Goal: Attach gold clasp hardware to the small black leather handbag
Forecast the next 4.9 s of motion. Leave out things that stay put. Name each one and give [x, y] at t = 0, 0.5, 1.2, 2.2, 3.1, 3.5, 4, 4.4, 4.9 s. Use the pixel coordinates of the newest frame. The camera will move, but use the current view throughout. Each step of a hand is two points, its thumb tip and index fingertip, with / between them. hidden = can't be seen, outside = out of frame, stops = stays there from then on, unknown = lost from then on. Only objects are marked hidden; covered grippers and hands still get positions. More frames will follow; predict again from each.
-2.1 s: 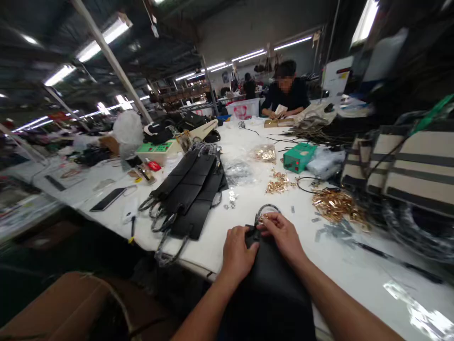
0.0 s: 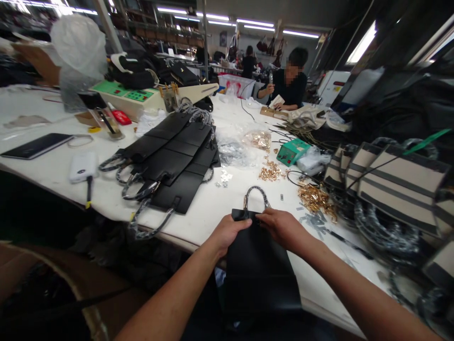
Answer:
small black leather handbag: [260, 263] [260, 263] [260, 264] [260, 267] [257, 271] [257, 268] [264, 254] [270, 248] [263, 233]
gold turn-lock clasp: [258, 220] [258, 222] [261, 223] hidden [258, 223] [261, 224] [264, 224] [269, 221] [259, 207]
left hand: [254, 222]/[254, 219] [253, 222]/[252, 220] [253, 223]/[253, 221] [250, 227]/[253, 223] [252, 224]/[250, 220] [252, 221]/[245, 213] [250, 222]/[239, 213] [257, 216]/[246, 218] [251, 199]/[241, 207]
right hand: [263, 224]/[255, 221] [265, 225]/[254, 222] [262, 227]/[260, 224] [257, 226]/[260, 230] [259, 228]/[258, 223] [271, 231]/[269, 216] [284, 224]/[276, 223] [288, 223]/[281, 224] [314, 202]/[311, 198]

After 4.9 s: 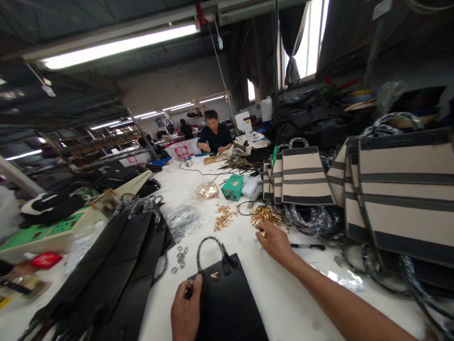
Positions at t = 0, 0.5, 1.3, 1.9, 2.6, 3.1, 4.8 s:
small black leather handbag: [227, 306] [223, 309] outside outside outside outside [222, 295]
small gold strap loop fitting: hidden [251, 223] [178, 310] [194, 309] [191, 308] [192, 315] hidden
left hand: [199, 276]/[197, 290] [190, 286]/[196, 291] [170, 302]/[183, 294] [181, 307]/[189, 305] [179, 313]/[184, 300] [179, 314]/[185, 299] [197, 310]/[201, 309]
right hand: [258, 233]/[256, 230] [252, 222]/[253, 226] [181, 309]/[183, 308] [195, 312]/[198, 313] [191, 313]/[196, 315] [192, 322]/[196, 328] unknown

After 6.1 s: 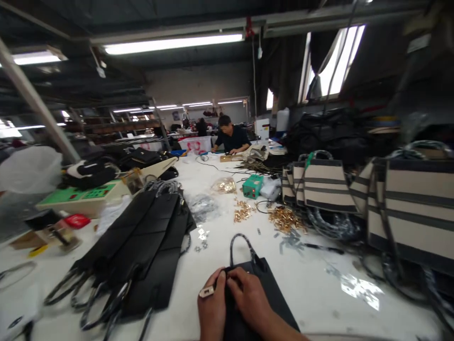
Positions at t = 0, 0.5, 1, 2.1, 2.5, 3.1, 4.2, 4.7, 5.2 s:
small black leather handbag: [257, 303] [256, 305] [253, 296] [259, 312] [257, 315] [257, 325] [246, 304] [242, 293] [236, 298]
gold turn-lock clasp: hidden hidden [245, 272] [248, 271] [247, 273] [245, 277] [239, 289] [240, 290] hidden
small gold strap loop fitting: hidden hidden hidden [279, 222] [264, 256] [273, 269] [258, 279] [250, 292] [246, 280]
left hand: [222, 274]/[223, 270] [220, 274]/[220, 271] [222, 270]/[220, 269] [222, 271]/[223, 269] [221, 272]/[223, 269] [219, 275]/[221, 273] [216, 289]/[211, 264] [243, 294]/[245, 267] [241, 304]/[238, 295]
right hand: [229, 280]/[224, 282] [239, 290]/[234, 283] [282, 226]/[281, 223] [279, 223]/[280, 225] [269, 259]/[267, 252] [276, 266]/[273, 268] [262, 276]/[259, 282] [260, 297]/[256, 299] [247, 286]/[246, 288]

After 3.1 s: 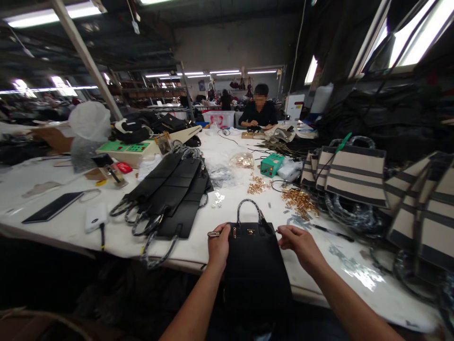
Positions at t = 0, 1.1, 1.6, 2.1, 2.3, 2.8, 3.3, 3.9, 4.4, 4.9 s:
small black leather handbag: [254, 265] [248, 248] [247, 239] [240, 244] [240, 244] [205, 244] [234, 260] [238, 285] stops
gold turn-lock clasp: [250, 232] [245, 237] [246, 236] hidden hidden hidden [228, 260] [231, 256] stops
small gold strap loop fitting: [235, 232] hidden hidden hidden hidden hidden hidden [215, 273] [216, 275] [213, 269]
small gold strap loop fitting: [277, 231] [262, 234] [255, 239] [252, 229] [233, 155] [240, 206] [245, 242] [254, 243] [247, 245] [246, 245]
left hand: [229, 225]/[231, 225] [225, 233]/[224, 215] [248, 239]/[253, 222] [244, 249]/[242, 243] [245, 253]/[242, 244] [245, 248]/[241, 243] [247, 240]/[246, 238] [253, 241]/[248, 239] [251, 241]/[247, 240] [244, 241]/[249, 237]
right hand: [280, 229]/[277, 231] [266, 233]/[263, 237] [263, 242]/[258, 245] [253, 233]/[251, 236] [233, 158]/[235, 164] unknown

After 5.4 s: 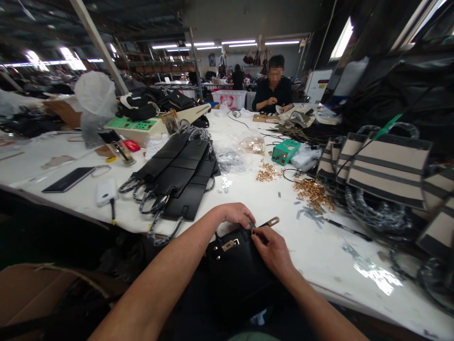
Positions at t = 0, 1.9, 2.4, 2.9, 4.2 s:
small black leather handbag: [240, 270] [236, 242] [238, 246] [234, 253] [240, 278]
gold turn-lock clasp: [235, 242] [232, 245] [232, 245] [232, 256] [233, 258]
small gold strap loop fitting: [217, 253] hidden hidden hidden [215, 268]
left hand: [248, 231]/[255, 226] [248, 238]/[252, 229] [249, 234]/[256, 230] [244, 239]/[247, 237] [249, 239]/[245, 238]

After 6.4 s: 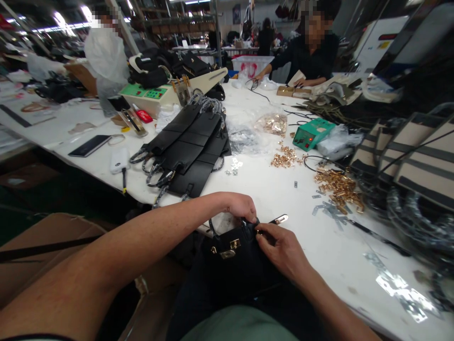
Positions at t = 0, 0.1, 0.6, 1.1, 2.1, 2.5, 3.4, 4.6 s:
small black leather handbag: [238, 263] [238, 264] [238, 260] [236, 257] [240, 253] [236, 253] [235, 252] [259, 249]
gold turn-lock clasp: [235, 244] [235, 243] [234, 241] [234, 238] [234, 239] [234, 239] [233, 238] [254, 224]
small gold strap loop fitting: [258, 231] [258, 231] [255, 227] [254, 224] [257, 228] [254, 227] [252, 224] [276, 221]
left hand: [255, 225]/[253, 226] [255, 225]/[253, 226] [254, 224]/[253, 225] [254, 222]/[253, 223] [249, 224]/[251, 226] [248, 223]/[251, 225] [247, 222]/[246, 224] [256, 211]/[253, 203]
right hand: [261, 236]/[255, 232] [262, 235]/[256, 230] [259, 233]/[252, 229] [255, 229]/[253, 226] [259, 233]/[257, 228] [257, 231]/[253, 228] [253, 229]/[253, 226] [278, 226]/[277, 221]

